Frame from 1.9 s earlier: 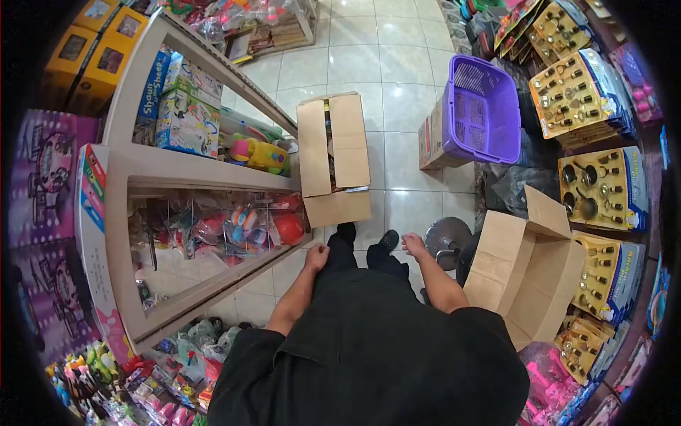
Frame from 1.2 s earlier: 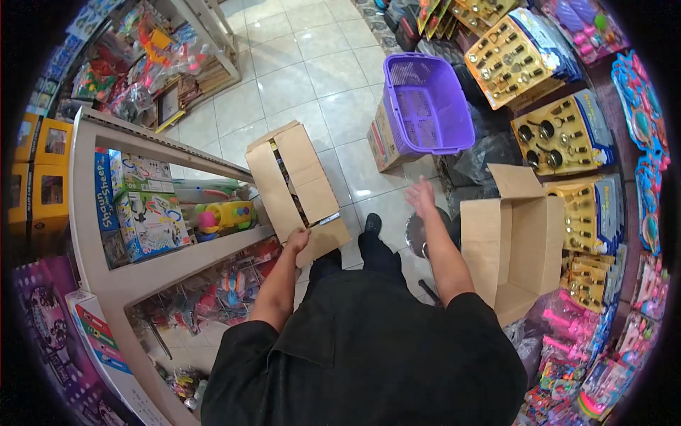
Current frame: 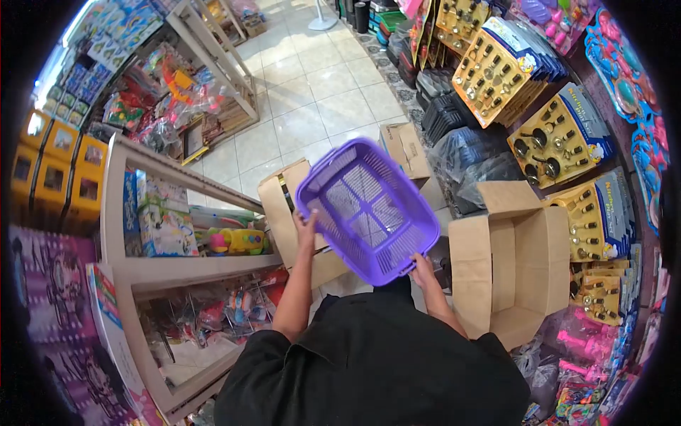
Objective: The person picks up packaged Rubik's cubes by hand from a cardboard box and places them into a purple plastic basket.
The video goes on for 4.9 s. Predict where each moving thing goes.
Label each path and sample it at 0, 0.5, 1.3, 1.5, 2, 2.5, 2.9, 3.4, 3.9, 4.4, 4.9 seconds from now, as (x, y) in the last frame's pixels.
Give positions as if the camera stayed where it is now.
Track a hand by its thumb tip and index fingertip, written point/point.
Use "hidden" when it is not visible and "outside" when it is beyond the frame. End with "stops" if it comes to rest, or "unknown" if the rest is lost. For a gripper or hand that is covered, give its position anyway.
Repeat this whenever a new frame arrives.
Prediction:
purple plastic basket: (367, 211) (344, 300) (415, 391) (432, 406) (475, 408) (497, 384) stops
empty open cardboard box: (511, 262) (511, 262) (511, 262) (511, 262) (511, 262) (511, 262) (511, 262) (511, 262) (511, 262) (508, 268) (492, 259)
left hand: (316, 212)/(303, 208) (289, 285)/(287, 280) (393, 377)/(383, 371) (426, 401)/(415, 394) (479, 389)/(475, 384) (499, 359)/(497, 355) (465, 366)/(455, 363) (410, 387)/(404, 378) (393, 347)/(385, 339) (493, 301)/(472, 280) (465, 315)/(464, 285)
right hand: (410, 255)/(409, 250) (386, 336)/(385, 332) outside/(428, 425) outside outside (488, 425)/(490, 419) (455, 422)/(454, 415) (407, 417)/(402, 414) (412, 391)/(410, 387) (527, 348)/(539, 348) (529, 312)/(540, 304)

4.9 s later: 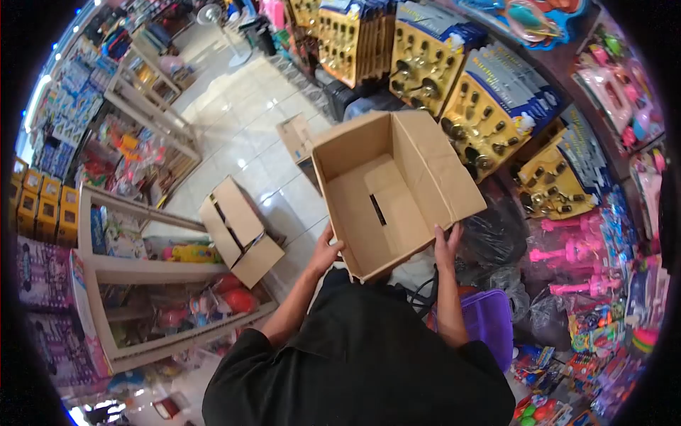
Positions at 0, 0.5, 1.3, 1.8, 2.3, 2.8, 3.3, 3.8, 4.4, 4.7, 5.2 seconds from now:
empty open cardboard box: (388, 195) (320, 155) (300, 122) stops
cardboard box of Rubik's cubes: (238, 230) (238, 230) (238, 230) (238, 230) (238, 230) (238, 230) (242, 226) (244, 227) (234, 232) (222, 229) (230, 213)
left hand: (342, 247)/(333, 218) (284, 210)/(268, 190) (267, 139)/(258, 133) (248, 166)/(244, 168) (271, 289)/(275, 295) (227, 263)/(228, 266) (216, 239)/(211, 244) (216, 229)/(215, 231) (206, 237)/(208, 239) (189, 242)/(194, 245) (173, 247)/(184, 243)
right hand: (435, 227)/(454, 217) (370, 173)/(387, 155) (325, 123)/(332, 117) (341, 142)/(347, 142) (319, 235)/(320, 238) (296, 222)/(299, 224) (247, 212)/(258, 202) (237, 213)/(244, 205) (230, 216)/(239, 203) (218, 217)/(227, 198) (221, 230)/(242, 198)

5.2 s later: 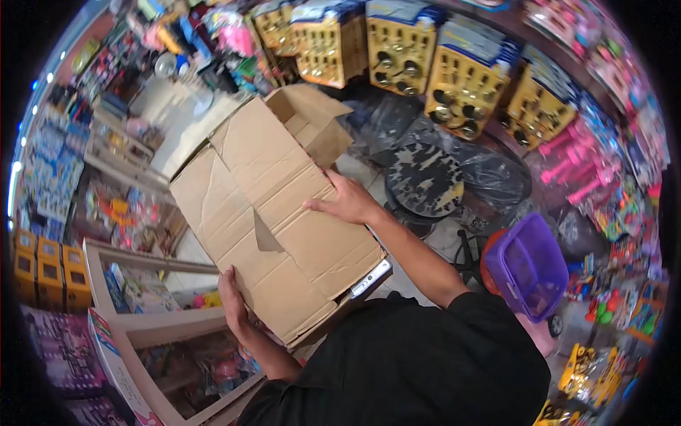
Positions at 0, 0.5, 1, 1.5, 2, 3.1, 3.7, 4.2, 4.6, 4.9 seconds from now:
cardboard box of Rubik's cubes: (279, 218) (419, 158) (426, 160) (436, 154) (440, 162) (446, 153) (443, 151) (432, 170) (434, 169) (437, 162)
left hand: (226, 270)/(234, 266) (372, 146)/(373, 148) (418, 178)/(405, 168) (416, 146)/(413, 143) (437, 140)/(445, 128) (443, 136)/(440, 125) (415, 146)/(419, 137) (407, 184)/(418, 167) (417, 188)/(417, 173) (423, 183)/(417, 173)
right hand: (309, 205)/(317, 172) (459, 132)/(459, 121) (455, 134)/(457, 122) (443, 150)/(457, 138) (468, 165)/(472, 152) (515, 123)/(517, 123) (462, 174)/(463, 171) (434, 202)/(442, 199) (449, 190)/(452, 193) (448, 193)/(451, 195)

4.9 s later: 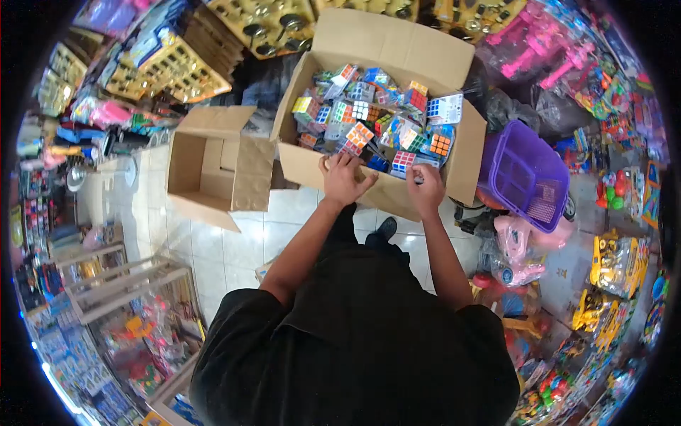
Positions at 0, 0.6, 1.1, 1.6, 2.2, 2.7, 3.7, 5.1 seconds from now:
blue Magic cube package: hidden (349, 127) (336, 97) (331, 93) (334, 98) (329, 92) (303, 85) (325, 83)
white packaged green-faced cube: hidden hidden hidden hidden (392, 135) (389, 123) (325, 93) (351, 94)
white packaged green-faced cube: hidden hidden hidden hidden hidden hidden (381, 123) (395, 85)
left hand: (375, 175)/(362, 164) (350, 140)/(353, 136) (339, 105)/(343, 88) (317, 92)/(326, 92) (319, 101)/(327, 98) (320, 101)/(324, 94) (299, 101)/(313, 94) (324, 101)/(337, 93)
right hand: (410, 170)/(414, 171) (385, 119)/(396, 103) (367, 93)/(369, 88) (399, 142)/(414, 122) (401, 135)/(407, 125) (398, 127)/(405, 123) (380, 113)/(389, 104) (391, 112)/(431, 86)

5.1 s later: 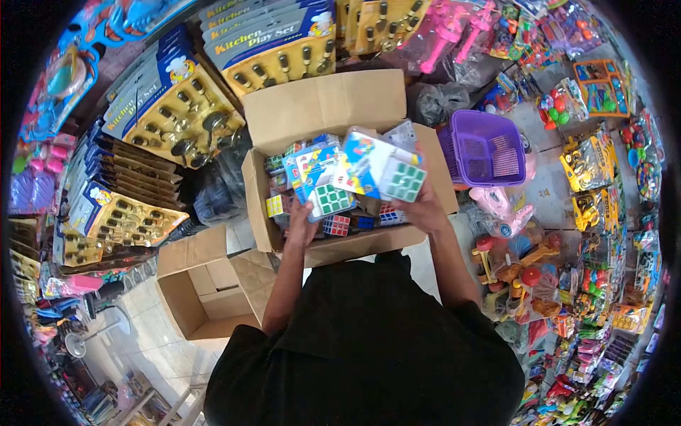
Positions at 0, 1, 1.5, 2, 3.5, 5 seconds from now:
blue Magic cube package: (295, 181) (493, 190) (499, 162) (496, 147) (461, 158) (459, 149)
white packaged green-faced cube: (325, 181) (491, 200) (500, 176) (499, 154) (467, 161) (469, 164)
white packaged green-faced cube: (381, 168) (525, 214) (530, 179) (520, 154) (482, 152) (477, 168)
left hand: (308, 203)/(308, 184) (495, 218)/(489, 200) (503, 184)/(495, 169) (504, 160)/(493, 150) (463, 170)/(459, 156) (464, 171)/(461, 156)
right hand: (395, 200)/(410, 152) (532, 230)/(529, 228) (532, 195)/(531, 189) (527, 163)/(517, 157) (483, 156)/(482, 155) (481, 172)/(485, 167)

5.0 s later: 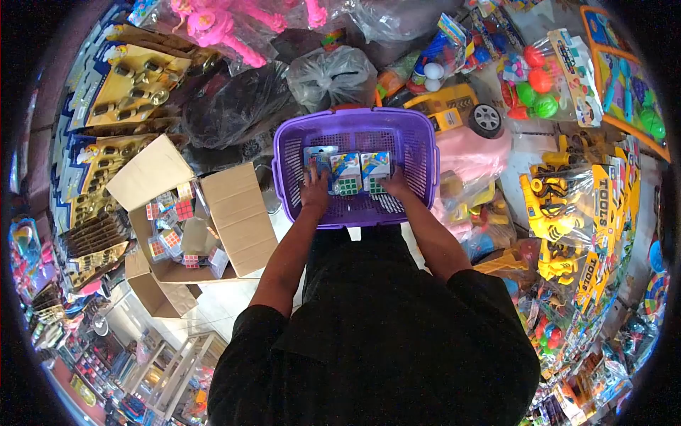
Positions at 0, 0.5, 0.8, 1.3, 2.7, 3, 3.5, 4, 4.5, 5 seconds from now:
blue Magic cube package: (318, 163) (318, 178) (318, 178) (318, 178) (318, 178) (318, 178) (318, 178) (318, 178) hidden hidden
white packaged orange-faced cube: hidden (218, 262) (218, 262) (218, 262) (218, 262) (216, 262) (189, 259) (167, 214) (174, 211) (180, 222)
blue Magic cube package: hidden hidden hidden hidden hidden hidden hidden (195, 240) (177, 276) (170, 257)
left hand: (325, 193)/(324, 170) (341, 195)/(336, 183) (337, 235)/(338, 230) (322, 283)/(319, 273) (189, 292)/(193, 289) (201, 277)/(201, 264) (185, 281)/(178, 256) (150, 233)/(157, 223) (153, 229)/(163, 217) (162, 251)/(173, 241)
right hand: (378, 179)/(394, 167) (374, 173)/(379, 167) (359, 233)/(359, 229) (336, 284)/(341, 282) (225, 302)/(228, 300) (207, 283)/(207, 279) (171, 286)/(169, 278) (183, 246)/(192, 235) (183, 279)/(181, 269) (178, 263)/(179, 259)

